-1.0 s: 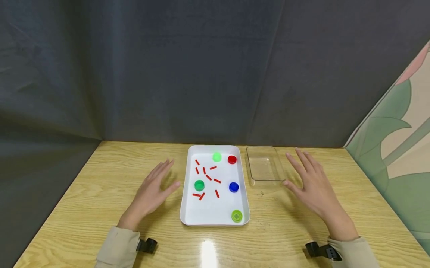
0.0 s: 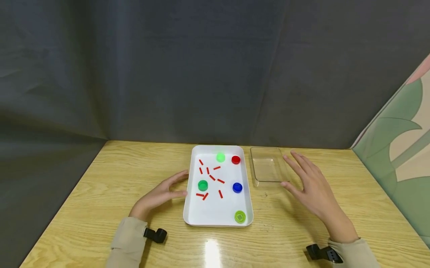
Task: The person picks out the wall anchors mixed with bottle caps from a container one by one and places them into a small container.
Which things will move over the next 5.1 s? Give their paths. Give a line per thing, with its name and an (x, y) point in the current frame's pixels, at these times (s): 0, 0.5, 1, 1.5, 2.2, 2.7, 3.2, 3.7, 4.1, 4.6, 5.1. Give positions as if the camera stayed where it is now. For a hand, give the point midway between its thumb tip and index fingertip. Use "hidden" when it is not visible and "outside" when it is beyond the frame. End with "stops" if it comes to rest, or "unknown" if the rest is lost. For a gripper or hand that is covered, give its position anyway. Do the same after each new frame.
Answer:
right hand: (286, 170) (283, 170) (274, 171) (261, 175) (242, 183) (230, 187) (226, 190) (224, 194) (224, 195) (224, 194) (225, 191)

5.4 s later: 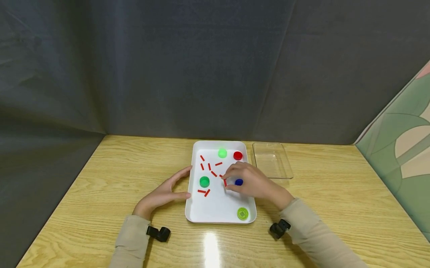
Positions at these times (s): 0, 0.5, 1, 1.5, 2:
red wall anchor: (225, 182) (234, 176) (245, 171) (258, 167) (262, 164)
right hand: (229, 185) (238, 179) (251, 174) (262, 169) (267, 167)

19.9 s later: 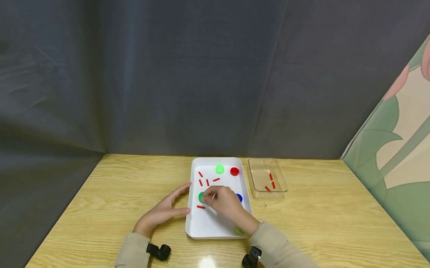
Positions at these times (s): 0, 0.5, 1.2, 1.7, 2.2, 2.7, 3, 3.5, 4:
red wall anchor: (201, 207) (201, 207) (201, 209) (202, 209) (204, 207) (212, 198) (218, 194) (231, 186) (245, 177)
right hand: (208, 200) (205, 209) (205, 211) (206, 213) (208, 210) (215, 202) (221, 198) (234, 189) (248, 181)

